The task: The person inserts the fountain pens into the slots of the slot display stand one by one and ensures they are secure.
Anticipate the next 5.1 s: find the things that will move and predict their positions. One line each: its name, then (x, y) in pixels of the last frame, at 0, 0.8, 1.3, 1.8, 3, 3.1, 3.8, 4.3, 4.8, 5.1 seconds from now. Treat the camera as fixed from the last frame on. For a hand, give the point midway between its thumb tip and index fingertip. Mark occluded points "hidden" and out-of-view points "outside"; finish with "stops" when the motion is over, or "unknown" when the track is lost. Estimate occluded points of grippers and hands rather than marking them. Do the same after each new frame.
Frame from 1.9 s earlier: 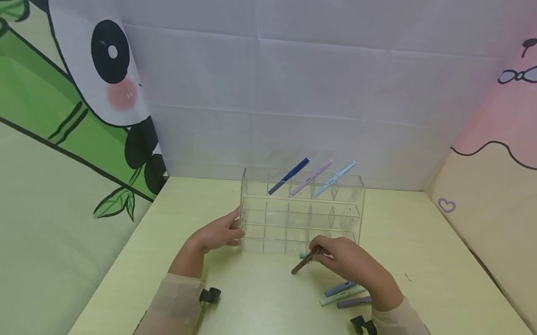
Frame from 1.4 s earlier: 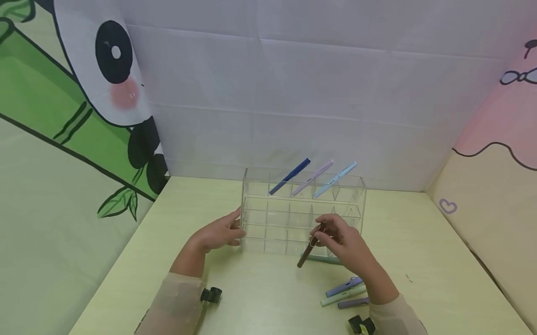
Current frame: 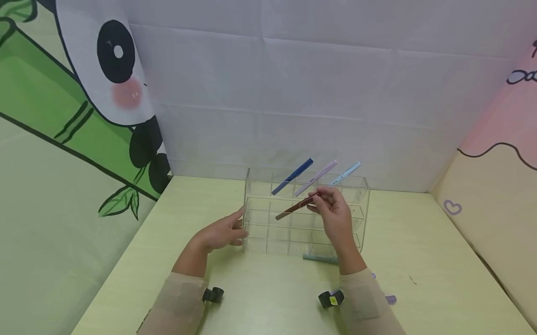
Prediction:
brown fountain pen: (296, 207) (287, 213) stops
dark purple fountain pen: (390, 300) (390, 300) (390, 300) (390, 300) (390, 300) (390, 300) (358, 309) (345, 292) (319, 271) (308, 266)
right hand: (307, 193) (298, 201) (298, 201) (302, 196) (363, 290) (367, 299) (367, 301) (342, 277) (313, 258) (301, 254)

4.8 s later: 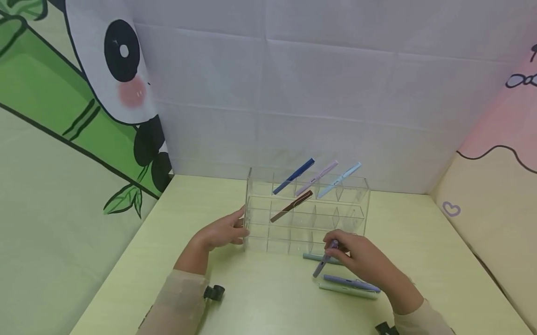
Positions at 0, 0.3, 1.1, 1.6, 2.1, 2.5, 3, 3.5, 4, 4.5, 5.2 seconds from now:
dark purple fountain pen: (326, 260) (315, 254) (314, 254) (331, 208) (331, 200) (319, 208) (316, 209) stops
right hand: (317, 249) (305, 247) (302, 239) (333, 191) (339, 188) (326, 196) (321, 195) (324, 197) (325, 195) (371, 191) (357, 273)

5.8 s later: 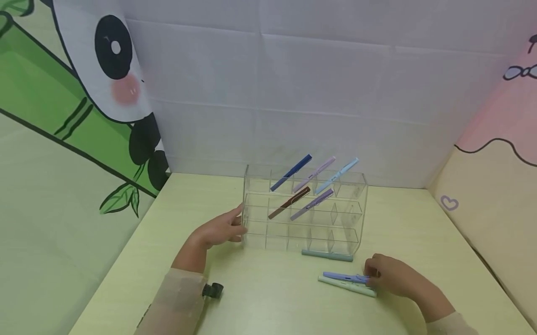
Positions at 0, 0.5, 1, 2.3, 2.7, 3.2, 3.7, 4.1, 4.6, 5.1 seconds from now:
periwinkle blue fountain pen: (350, 278) (349, 265) (344, 253) (358, 197) (344, 200) (335, 207) stops
right hand: (357, 281) (351, 258) (337, 243) (366, 185) (352, 187) (341, 192) (345, 194) (344, 194) (346, 193) (372, 189)

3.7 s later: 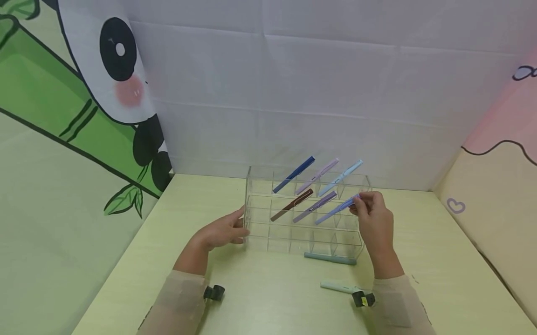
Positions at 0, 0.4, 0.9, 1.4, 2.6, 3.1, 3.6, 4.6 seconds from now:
pale mint green fountain pen: (348, 288) (348, 288) (348, 288) (348, 288) (349, 290) (349, 278) (344, 257) (335, 251)
right hand: (349, 196) (347, 197) (350, 196) (376, 192) (363, 295) (362, 275) (340, 244) (332, 231)

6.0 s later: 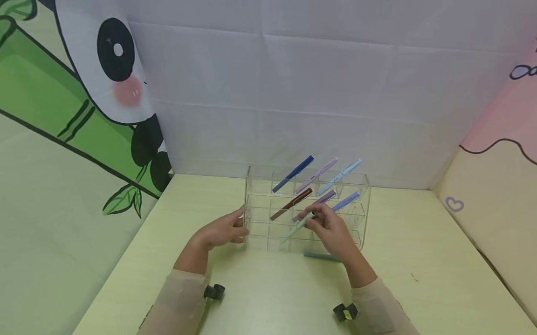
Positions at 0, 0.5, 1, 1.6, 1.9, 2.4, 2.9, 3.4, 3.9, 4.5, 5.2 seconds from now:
grey-teal fountain pen: (327, 257) (327, 257) (327, 257) (327, 257) (327, 257) (327, 257) (332, 258) (339, 276) (338, 271) (334, 253) (328, 248)
right hand: (297, 215) (295, 221) (297, 222) (298, 223) (311, 215) (342, 227) (334, 262) (344, 274) (340, 270) (325, 243) (319, 240)

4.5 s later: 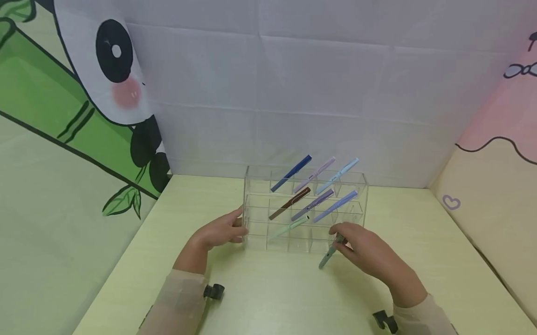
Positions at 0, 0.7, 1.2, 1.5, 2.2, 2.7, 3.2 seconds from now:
grey-teal fountain pen: (331, 250) (326, 246) (331, 224) (329, 225) (312, 233) stops
right hand: (324, 241) (317, 238) (337, 214) (333, 214) (319, 224) stops

